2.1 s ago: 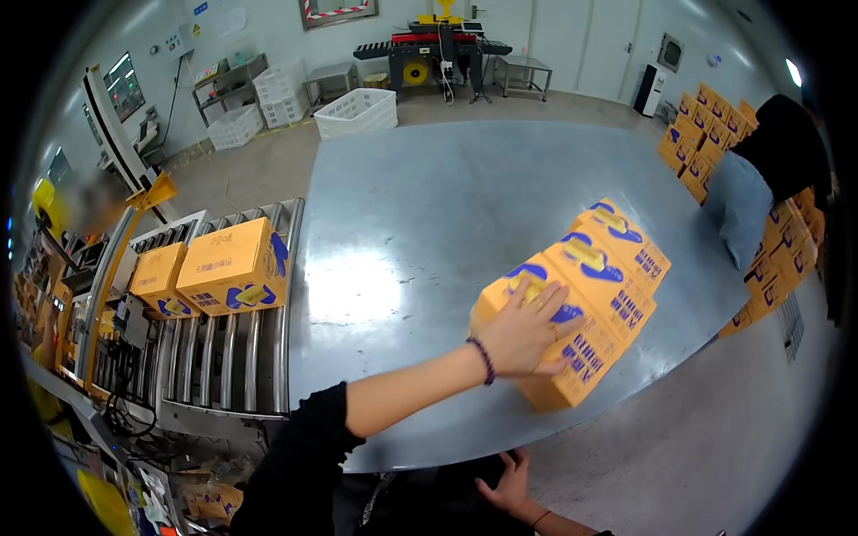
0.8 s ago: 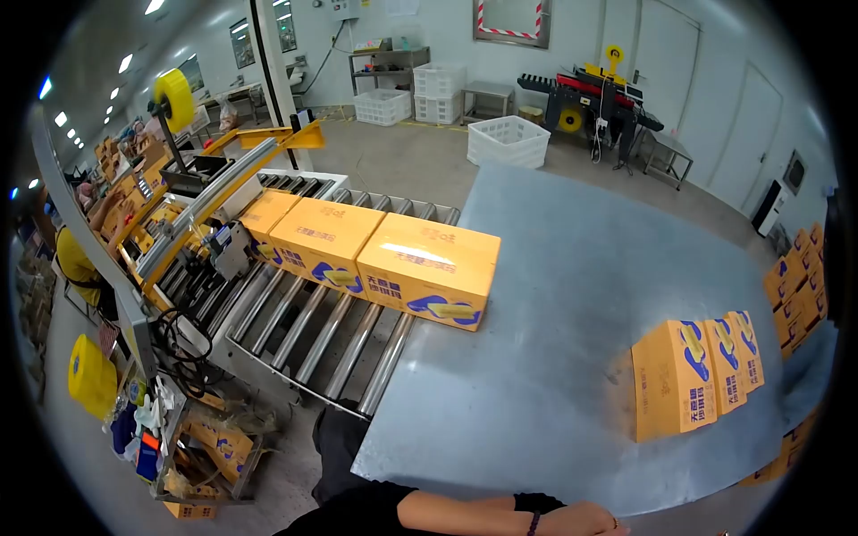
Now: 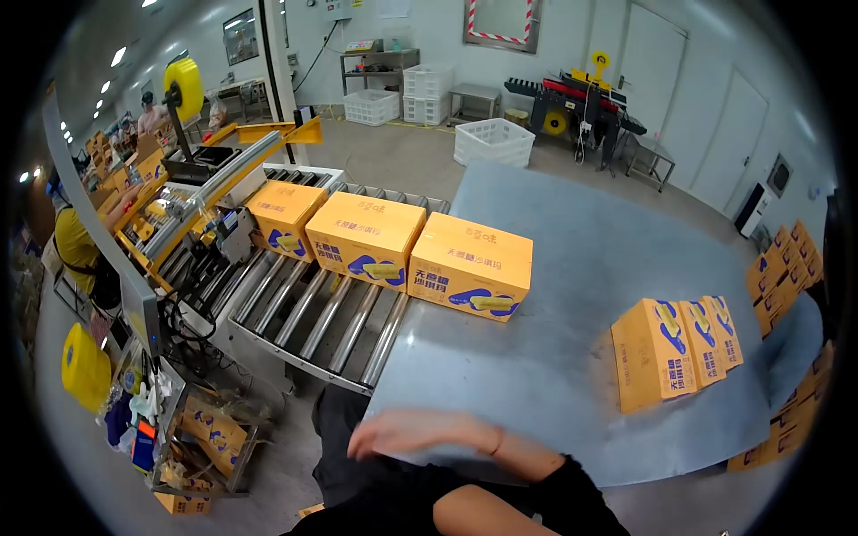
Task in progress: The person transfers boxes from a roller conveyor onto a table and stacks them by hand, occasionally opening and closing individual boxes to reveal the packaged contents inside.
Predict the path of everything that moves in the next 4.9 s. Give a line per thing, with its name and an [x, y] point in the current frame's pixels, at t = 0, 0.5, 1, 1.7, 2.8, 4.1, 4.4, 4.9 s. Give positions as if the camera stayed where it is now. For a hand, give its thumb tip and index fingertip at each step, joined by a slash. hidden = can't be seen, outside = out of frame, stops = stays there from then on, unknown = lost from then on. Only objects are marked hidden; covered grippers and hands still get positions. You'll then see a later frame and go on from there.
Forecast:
orange carton with blue print: [469, 265] [468, 277] [510, 361] [668, 356] [668, 356] [668, 356] [668, 356] hidden
orange carton with blue print: [365, 239] [365, 239] [365, 239] [365, 239] [567, 352] [683, 438] stops
orange carton with blue print: [286, 217] [286, 217] [286, 217] [286, 217] [286, 217] [328, 352] [513, 348] [670, 389]
left hand: outside outside [383, 464]/[398, 482] [361, 454]/[356, 461] stops
right hand: [371, 447]/[359, 445] [465, 260]/[486, 237] [505, 379]/[532, 329] [602, 295]/[618, 279] [568, 340]/[601, 304] [424, 362]/[434, 303] [533, 331]/[568, 294] [667, 364]/[697, 349]

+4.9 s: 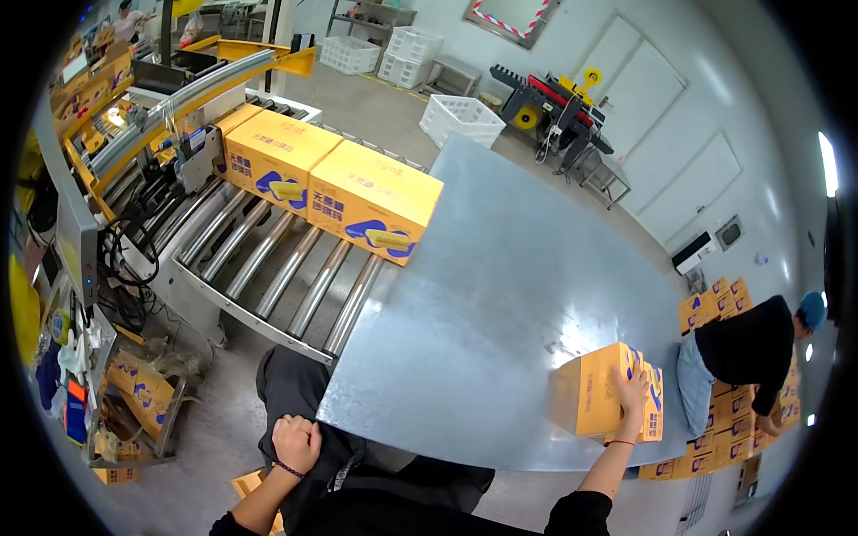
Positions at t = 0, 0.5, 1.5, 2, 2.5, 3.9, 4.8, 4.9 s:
orange carton with blue print: [617, 391] [686, 437] [686, 437] [686, 437] [686, 437] [686, 437] hidden hidden
orange carton with blue print: [374, 201] [447, 246] [585, 358] [623, 393] [695, 421] stops
orange carton with blue print: [282, 159] [282, 159] [282, 159] [282, 159] [467, 254] [616, 400] [624, 395] [624, 395]
orange carton with blue print: [232, 130] [232, 130] [232, 130] [232, 130] [232, 130] [232, 130] [432, 317] [444, 321]
right hand: [611, 369]/[637, 361] [478, 232]/[498, 206] [557, 340]/[591, 324] [596, 360]/[618, 346] [454, 230]/[478, 211] [607, 374]/[631, 365] [420, 335]/[451, 277] [419, 331]/[448, 273]

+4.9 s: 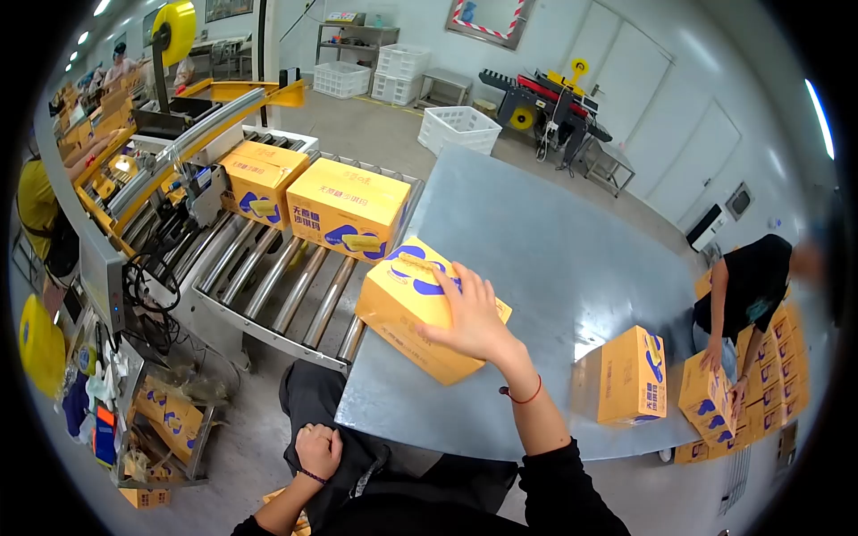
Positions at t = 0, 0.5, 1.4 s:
orange carton with blue print: [429, 311] [595, 344] [638, 380]
right hand: [421, 330]/[444, 273] [581, 342]/[618, 329] [538, 332]/[546, 309]

